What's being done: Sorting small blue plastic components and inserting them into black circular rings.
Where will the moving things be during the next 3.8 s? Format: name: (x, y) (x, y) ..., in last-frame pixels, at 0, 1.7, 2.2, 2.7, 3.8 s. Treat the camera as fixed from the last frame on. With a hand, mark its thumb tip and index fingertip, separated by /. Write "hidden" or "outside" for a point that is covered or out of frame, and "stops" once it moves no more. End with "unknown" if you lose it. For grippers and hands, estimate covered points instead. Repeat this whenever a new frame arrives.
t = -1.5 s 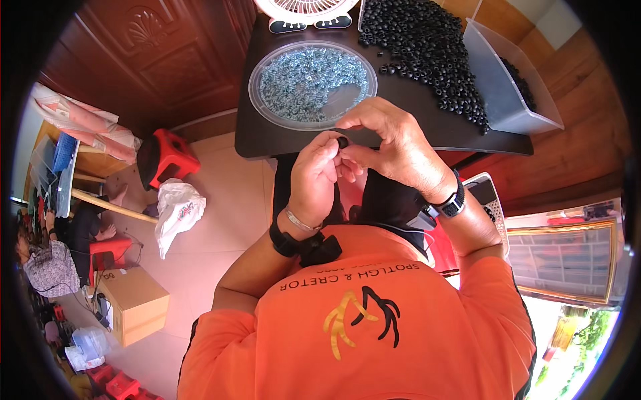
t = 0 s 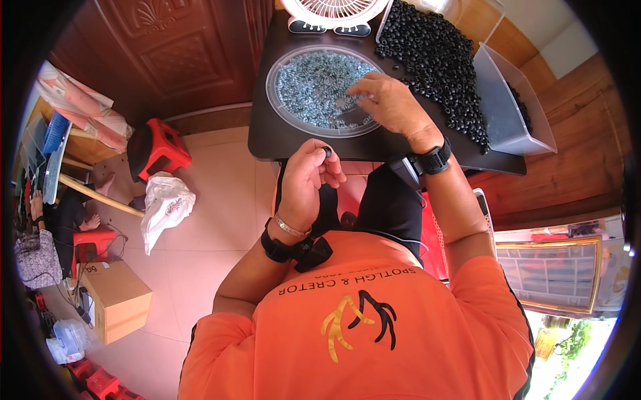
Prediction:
black plastic ring: (327, 152) (327, 151) (357, 144) (372, 162) (365, 160)
small blue plastic component: hidden hidden (362, 146) (374, 163) (367, 162)
left hand: (318, 150)/(331, 158) (318, 151)/(330, 157) (350, 143)/(363, 150) (363, 155)/(379, 155) (359, 158)/(368, 167)
right hand: (366, 99)/(355, 94) (331, 79)/(327, 75) (369, 135)/(362, 139) (375, 173)/(374, 151) (445, 122)/(446, 120)

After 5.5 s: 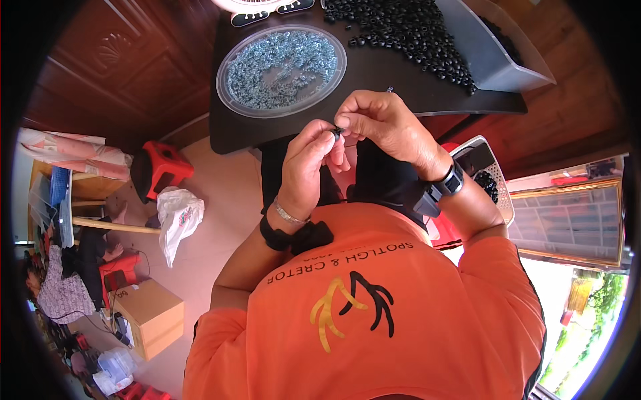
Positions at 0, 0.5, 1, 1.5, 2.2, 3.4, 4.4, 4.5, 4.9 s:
black plastic ring: (335, 134) (331, 128) (337, 131) (335, 123) (343, 133) (343, 134) (348, 136) (349, 139) (501, 4)
left hand: (329, 131)/(341, 142) (322, 129)/(339, 137) (327, 129)/(345, 138) (322, 124)/(341, 127) (329, 128)/(349, 139) (330, 128)/(353, 139) (334, 131)/(349, 145) (334, 132)/(351, 147) (335, 132)/(353, 132)
right hand: (340, 120)/(342, 126) (341, 128)/(335, 125) (349, 121)/(344, 120) (335, 141)/(339, 118) (353, 129)/(346, 121) (355, 129)/(348, 125) (344, 146)/(353, 128) (344, 147)/(352, 130) (497, 16)/(509, 4)

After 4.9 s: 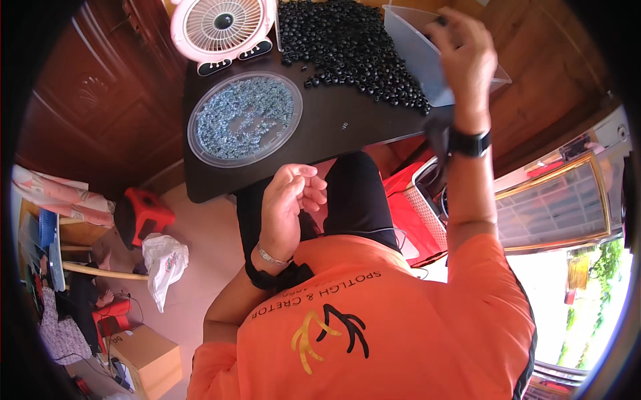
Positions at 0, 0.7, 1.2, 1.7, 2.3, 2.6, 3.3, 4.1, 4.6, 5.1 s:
black plastic ring: hidden hidden hidden (338, 73) (282, 168) (265, 171) (243, 177) (283, 175) (295, 173) (298, 174)
small blue plastic component: (345, 125) (345, 125) (345, 125) (345, 125) hidden hidden hidden (337, 123) (295, 172) (299, 174)
left hand: (296, 174)/(314, 171) (295, 176)/(310, 179) (293, 178)/(309, 180) (295, 180)/(311, 183) (272, 170)/(291, 166) (256, 173)/(272, 170) (234, 180)/(249, 180) (273, 176)/(287, 179) (283, 172)/(299, 175) (287, 172)/(304, 176)
right hand: (438, 35)/(449, 19) (272, 108)/(271, 102) (334, 68)/(332, 65) (342, 74)/(336, 69) (289, 178)/(281, 163) (274, 174)/(267, 165) (275, 100)/(270, 93) (340, 124)/(343, 123) (302, 164)/(294, 166) (302, 166)/(299, 165)

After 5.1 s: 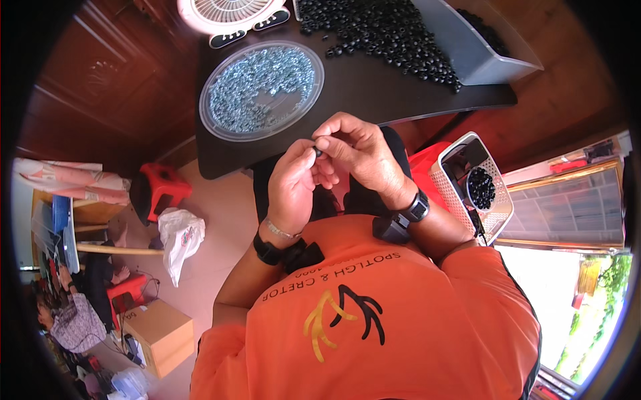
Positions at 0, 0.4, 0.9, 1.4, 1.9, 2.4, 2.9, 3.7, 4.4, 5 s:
black plastic ring: (317, 151) (312, 150) (312, 151) (302, 151) (307, 152) (308, 154) (312, 155) (322, 163) (318, 152) (321, 160)
small blue plastic component: (319, 151) (314, 151) (309, 151) (304, 152) (308, 154) (308, 157) (311, 158) hidden hidden hidden
black plastic ring: hidden hidden hidden (412, 71) (354, 106) (315, 141) (316, 151) (323, 159) (317, 145) hidden
left hand: (305, 148)/(323, 152) (304, 149)/(321, 156) (303, 150)/(321, 157) (292, 151)/(307, 155) (297, 151)/(313, 156) (294, 153)/(311, 160) (300, 152)/(315, 158) (313, 159)/(325, 168) (304, 152)/(319, 155) (306, 154)/(333, 168)
right hand: (321, 142)/(318, 140) (319, 144)/(322, 147) (321, 147)/(324, 153) (406, 72)/(410, 68) (360, 106)/(360, 102) (326, 141)/(315, 137) (326, 149)/(318, 147) (328, 159)/(326, 159) (318, 169)/(320, 144) (323, 168)/(326, 153)

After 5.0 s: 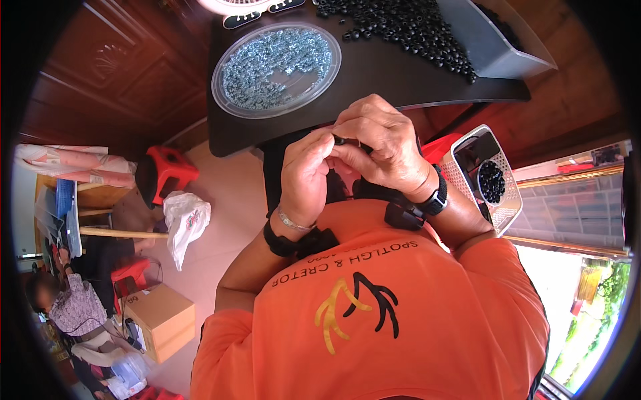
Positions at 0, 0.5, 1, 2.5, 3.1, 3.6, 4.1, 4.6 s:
black plastic ring: (338, 140) outside hidden hidden hidden hidden hidden hidden
black plastic ring: hidden hidden (410, 49) (310, 123) (289, 129) (293, 130) (293, 132) (294, 127)
left hand: (322, 133)/(348, 149) (321, 136)/(343, 137) (325, 136)/(345, 145) (298, 124)/(318, 126) (275, 130)/(296, 136) (280, 131)/(299, 137) (280, 133)/(300, 139) (280, 128)/(301, 133)
right hand: (339, 149)/(343, 133) outside (416, 48)/(413, 44) (317, 134)/(311, 115) (307, 62)/(297, 58) (301, 66)/(298, 61) (290, 70)/(288, 68) (289, 59)/(285, 53)

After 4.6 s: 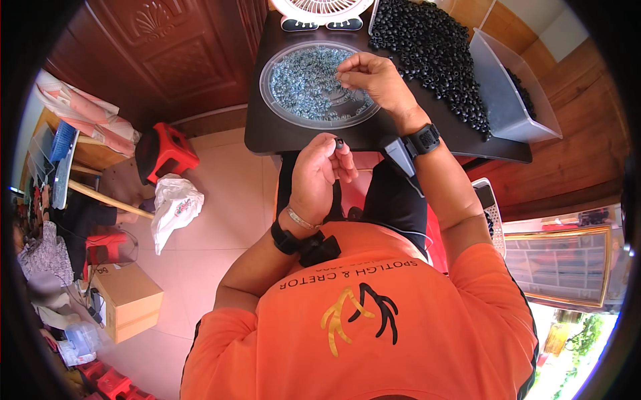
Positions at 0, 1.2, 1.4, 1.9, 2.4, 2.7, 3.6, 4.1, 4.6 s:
black plastic ring: (339, 143) (352, 141) (357, 144) (363, 154) (356, 152) (363, 152) (367, 157) (362, 151) (356, 146)
small blue plastic component: (338, 76) (355, 142) (357, 146) (364, 156) (358, 154) (365, 153) (368, 158) (364, 153) (356, 148)
black plastic ring: hidden hidden hidden hidden (414, 84) (381, 108) (370, 138) (364, 142) (370, 145)
left hand: (326, 140)/(342, 150) (341, 139)/(357, 152) (348, 142)/(363, 152) (356, 152)/(363, 163) (349, 151)/(359, 161) (356, 148)/(365, 160) (358, 155)/(370, 165) (352, 149)/(365, 161) (344, 141)/(359, 155)
right hand: (342, 78)/(339, 72) (359, 148)/(356, 141) (366, 148)/(364, 140) (422, 80)/(420, 77) (417, 84)/(413, 80) (391, 105)/(381, 97) (376, 139)/(370, 136) (373, 143)/(362, 136) (377, 145)/(370, 140)

